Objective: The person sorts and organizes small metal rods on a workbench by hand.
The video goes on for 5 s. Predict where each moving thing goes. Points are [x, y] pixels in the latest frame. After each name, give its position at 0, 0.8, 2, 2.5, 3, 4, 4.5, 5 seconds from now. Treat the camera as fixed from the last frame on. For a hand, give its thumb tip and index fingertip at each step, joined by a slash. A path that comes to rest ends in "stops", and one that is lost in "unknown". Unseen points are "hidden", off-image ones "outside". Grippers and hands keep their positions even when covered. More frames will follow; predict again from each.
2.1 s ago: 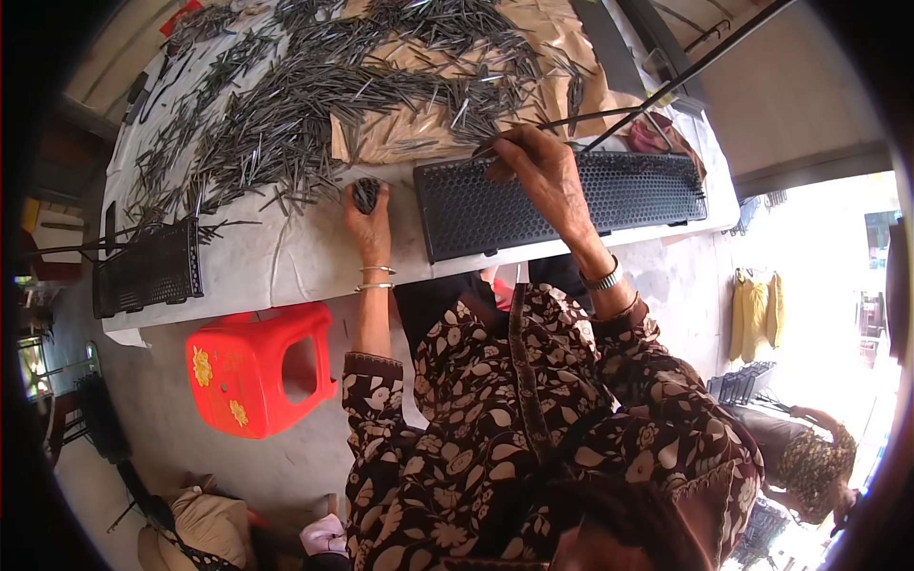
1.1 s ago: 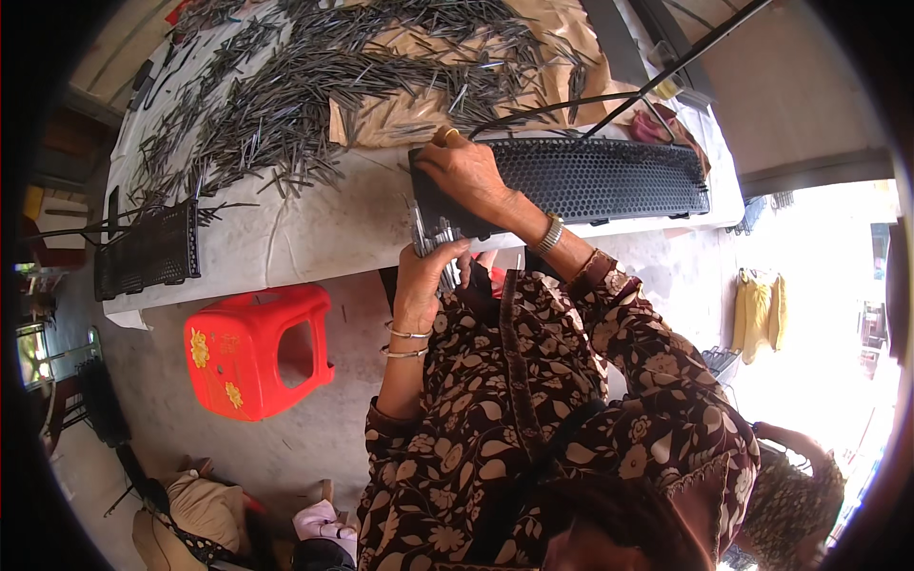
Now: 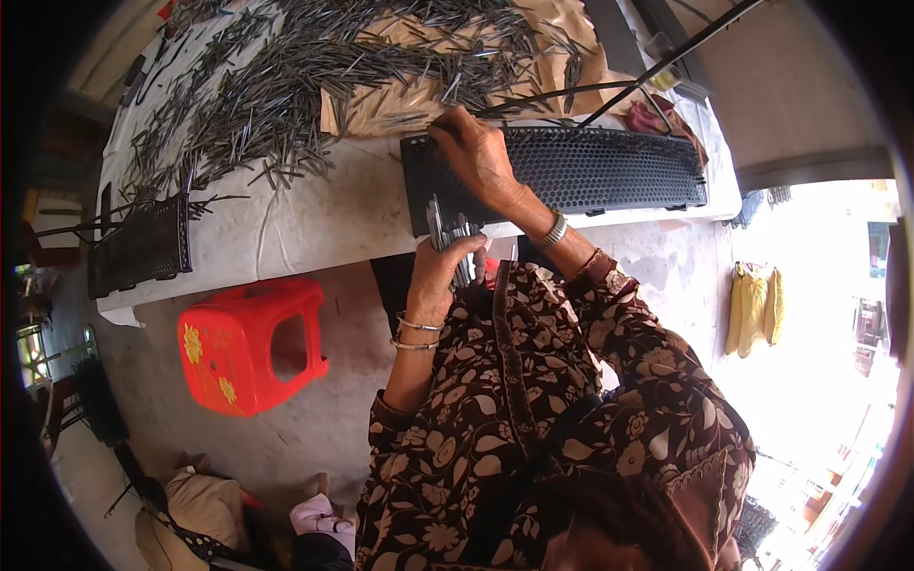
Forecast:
left hand: [480, 237]/[481, 241] [485, 232]/[486, 237] [480, 224]/[481, 228] [481, 225]/[481, 229] [489, 227]/[484, 232] stops
right hand: [434, 132]/[441, 123] [444, 194]/[434, 188] [435, 136]/[443, 128] [428, 152]/[431, 142] [449, 200]/[444, 191] [455, 131]/[461, 124] [440, 145]/[440, 134] [435, 143]/[439, 132]

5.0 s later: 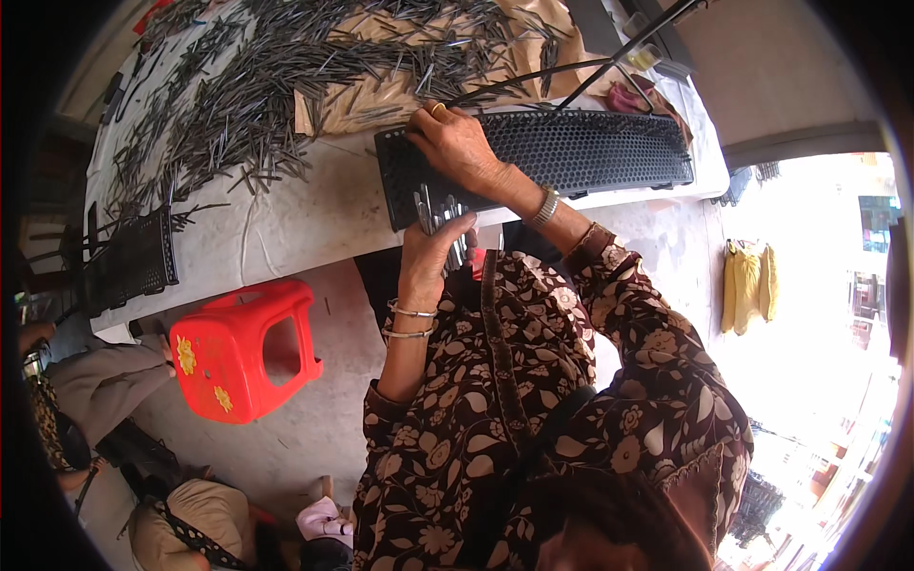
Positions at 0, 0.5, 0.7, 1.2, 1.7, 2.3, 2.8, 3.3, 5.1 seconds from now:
bundle of small metal rods: [444, 221] [448, 221] [450, 217] [449, 224] [451, 226] [455, 229] [458, 228] [459, 225] [468, 235]
single thin metal rod: hidden hidden [438, 194] [436, 130] [433, 127] [432, 128] hidden hidden hidden
left hand: [472, 216]/[466, 219] [473, 213]/[468, 217] [475, 211]/[472, 213] [475, 216]/[470, 218] [478, 216]/[474, 221] [484, 222]/[480, 227] [487, 223]/[483, 230] [489, 219]/[484, 226] [482, 211]/[486, 211]
right hand: [411, 135]/[415, 123] [431, 180]/[430, 169] [437, 181]/[432, 176] [445, 115]/[450, 109] [437, 116]/[441, 105] [431, 113]/[433, 108] [427, 125]/[424, 116] [432, 137]/[429, 125] [447, 128]/[444, 120]

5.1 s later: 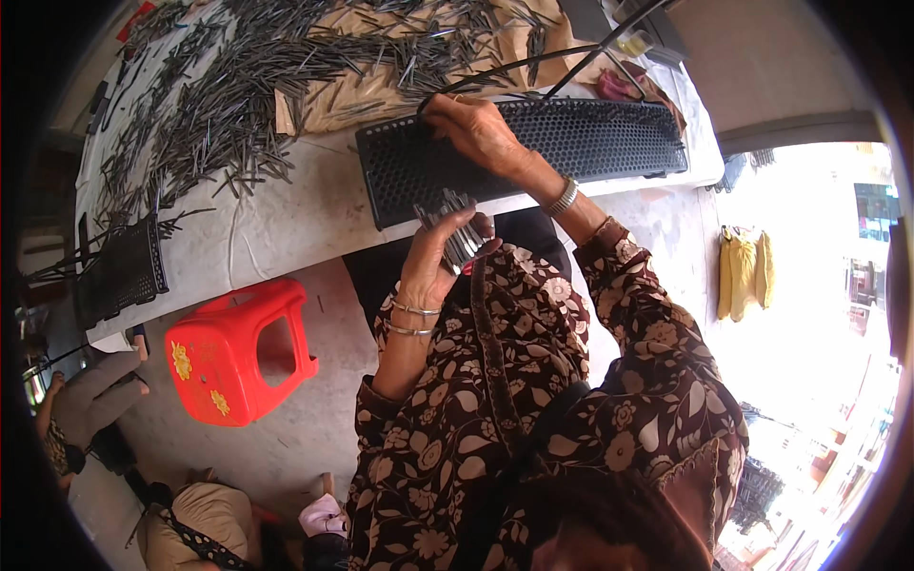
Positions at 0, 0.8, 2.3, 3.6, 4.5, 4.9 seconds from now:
bundle of small metal rods: [454, 231] [445, 223] [450, 223] [450, 220] [449, 218] [437, 218]
left hand: [467, 207]/[472, 206] [457, 200]/[462, 194] [459, 202]/[461, 200] [467, 201]/[463, 193] [471, 200]/[474, 197] [452, 195]/[457, 192]
right hand: [429, 122]/[427, 115] [459, 188]/[457, 183] [447, 122]/[443, 108] [469, 186]/[463, 184] [474, 189]/[471, 188] [487, 124]/[485, 121]

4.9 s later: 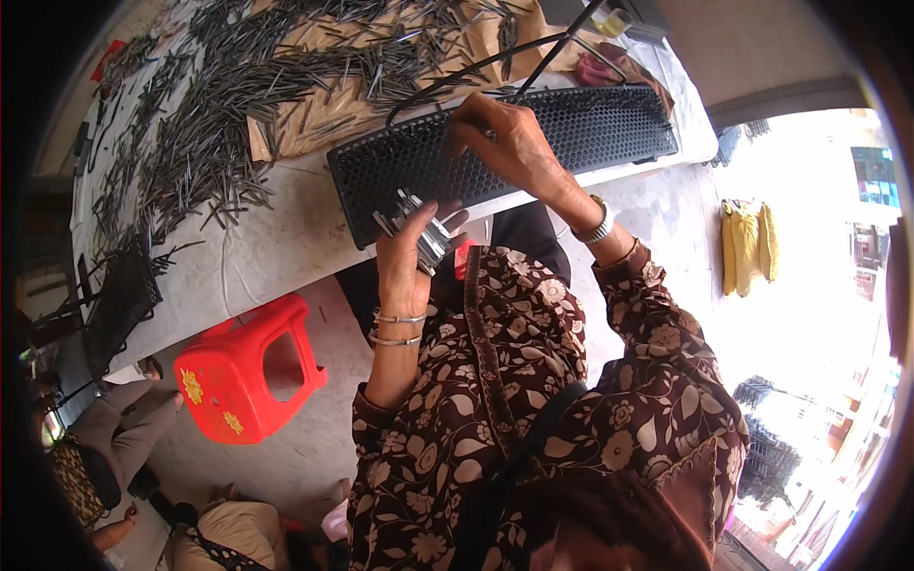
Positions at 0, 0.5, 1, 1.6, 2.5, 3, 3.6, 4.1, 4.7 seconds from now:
bundle of small metal rods: [418, 230] [445, 233] [440, 234] [438, 234] [435, 230] [441, 228] [446, 225] stops
left hand: [431, 206]/[436, 201] [452, 208]/[462, 207] [451, 210]/[459, 204] [452, 210]/[457, 207] [447, 205]/[450, 199] [459, 203]/[458, 194] [453, 201]/[461, 197] [454, 200]/[456, 199] [458, 194]/[457, 192]
right hand: [458, 130]/[456, 127] [443, 111]/[444, 103] [444, 112]/[443, 106] [439, 113]/[436, 106] [442, 151]/[439, 140] [460, 192]/[457, 192] [469, 106]/[469, 99] [466, 106]/[463, 101] [455, 128]/[451, 113]

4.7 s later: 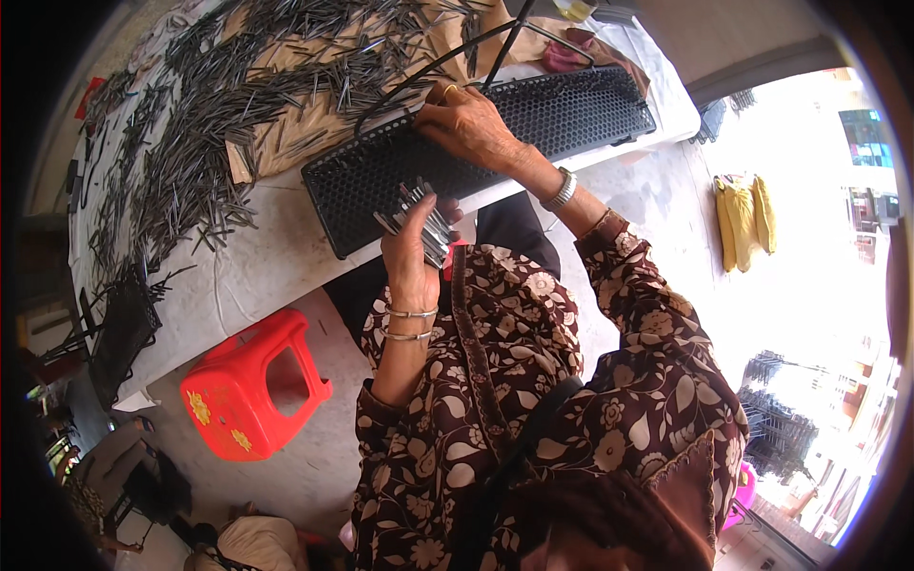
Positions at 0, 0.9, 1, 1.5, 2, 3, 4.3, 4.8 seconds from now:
bundle of small metal rods: [421, 223] [425, 220] [426, 223] [437, 224] [434, 222] [436, 222] [450, 208] [447, 202]
left hand: [430, 196]/[430, 194] [441, 197]/[437, 190] [440, 197]/[435, 188] [442, 196]/[450, 192] [441, 195]/[449, 195] [443, 199]/[452, 192] [454, 178]/[463, 175] [458, 176]/[465, 179]
right hand: [423, 131]/[417, 117] [443, 176]/[442, 180] [444, 176]/[442, 180] [456, 103]/[455, 103] [447, 107]/[444, 99] [468, 100]/[474, 96] [479, 103]/[483, 97] [462, 115]/[462, 104]

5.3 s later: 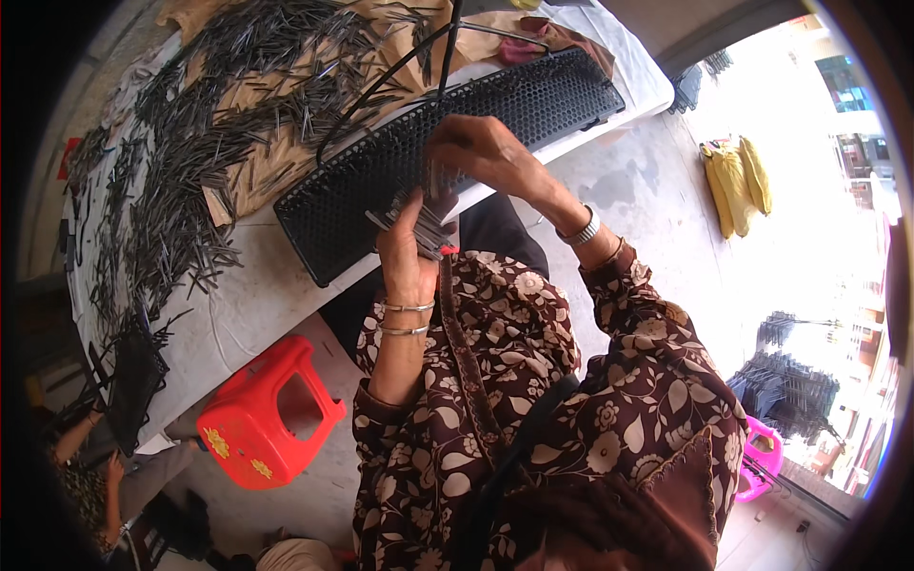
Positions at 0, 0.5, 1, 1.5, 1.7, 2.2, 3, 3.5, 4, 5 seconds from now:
bundle of small metal rods: [414, 223] [406, 217] [417, 218] [422, 224] [431, 219] [425, 216] [430, 220] [431, 213] [442, 210] [451, 207]
left hand: [418, 188]/[428, 188] [414, 185]/[422, 182] [432, 189]/[437, 190] [428, 188]/[436, 187] [433, 185]/[443, 183] [433, 187]/[437, 192] [445, 188]/[447, 196] [445, 182]/[448, 184] [451, 179]/[455, 181] [455, 173]/[459, 172]
right hand: [434, 162]/[430, 157] [436, 179]/[437, 171] [434, 172]/[428, 171] [446, 116]/[442, 111] [439, 100]/[439, 95] [434, 113]/[428, 105] [449, 117]/[449, 113] [443, 128]/[446, 116] [466, 106]/[471, 99] [470, 99]/[476, 93]

